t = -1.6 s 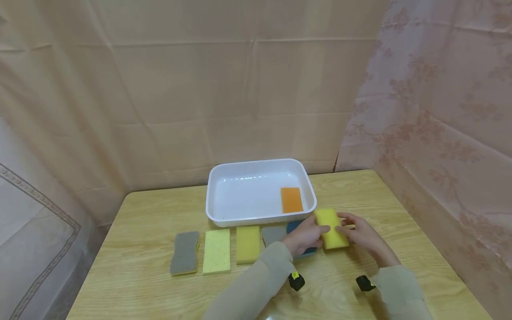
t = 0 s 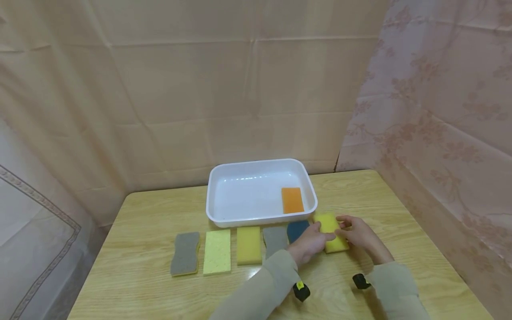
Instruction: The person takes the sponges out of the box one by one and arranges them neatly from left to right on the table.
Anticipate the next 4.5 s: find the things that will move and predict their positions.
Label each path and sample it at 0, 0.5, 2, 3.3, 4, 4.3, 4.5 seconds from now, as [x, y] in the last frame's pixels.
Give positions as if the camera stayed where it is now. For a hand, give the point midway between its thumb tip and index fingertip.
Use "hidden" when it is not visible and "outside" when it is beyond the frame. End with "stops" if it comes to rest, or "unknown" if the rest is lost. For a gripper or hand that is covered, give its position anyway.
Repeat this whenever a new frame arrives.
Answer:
left hand: [329, 230] [330, 232] [329, 227] [323, 220] [317, 207] [309, 197] [303, 194]
right hand: [337, 225] [337, 226] [337, 225] [335, 220] [325, 197] [317, 191] [313, 188]

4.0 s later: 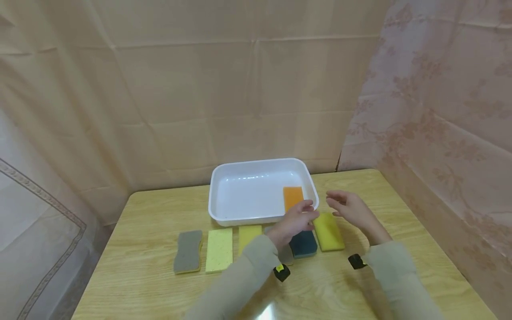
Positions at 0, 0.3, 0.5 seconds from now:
left hand: [318, 206] [310, 196] [304, 193]
right hand: [326, 196] [318, 190] [314, 187]

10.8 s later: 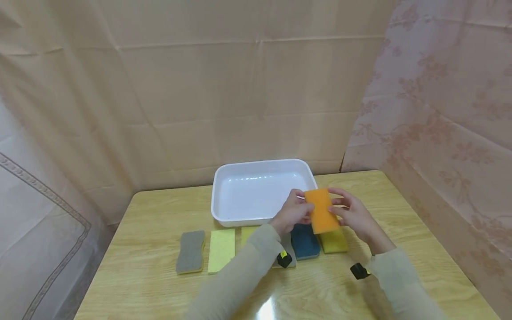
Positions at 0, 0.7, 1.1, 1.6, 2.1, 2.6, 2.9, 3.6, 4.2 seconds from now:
orange sponge: [322, 211] [335, 214] [343, 216] [349, 219] [355, 221] [360, 226] [360, 228] [358, 230] [358, 232]
left hand: [311, 202] [324, 208] [331, 211] [337, 216] [345, 221] [351, 225] [352, 227] [353, 232] [354, 234]
right hand: [329, 198] [343, 201] [349, 205] [355, 207] [361, 210] [366, 215] [366, 217] [365, 221] [362, 223]

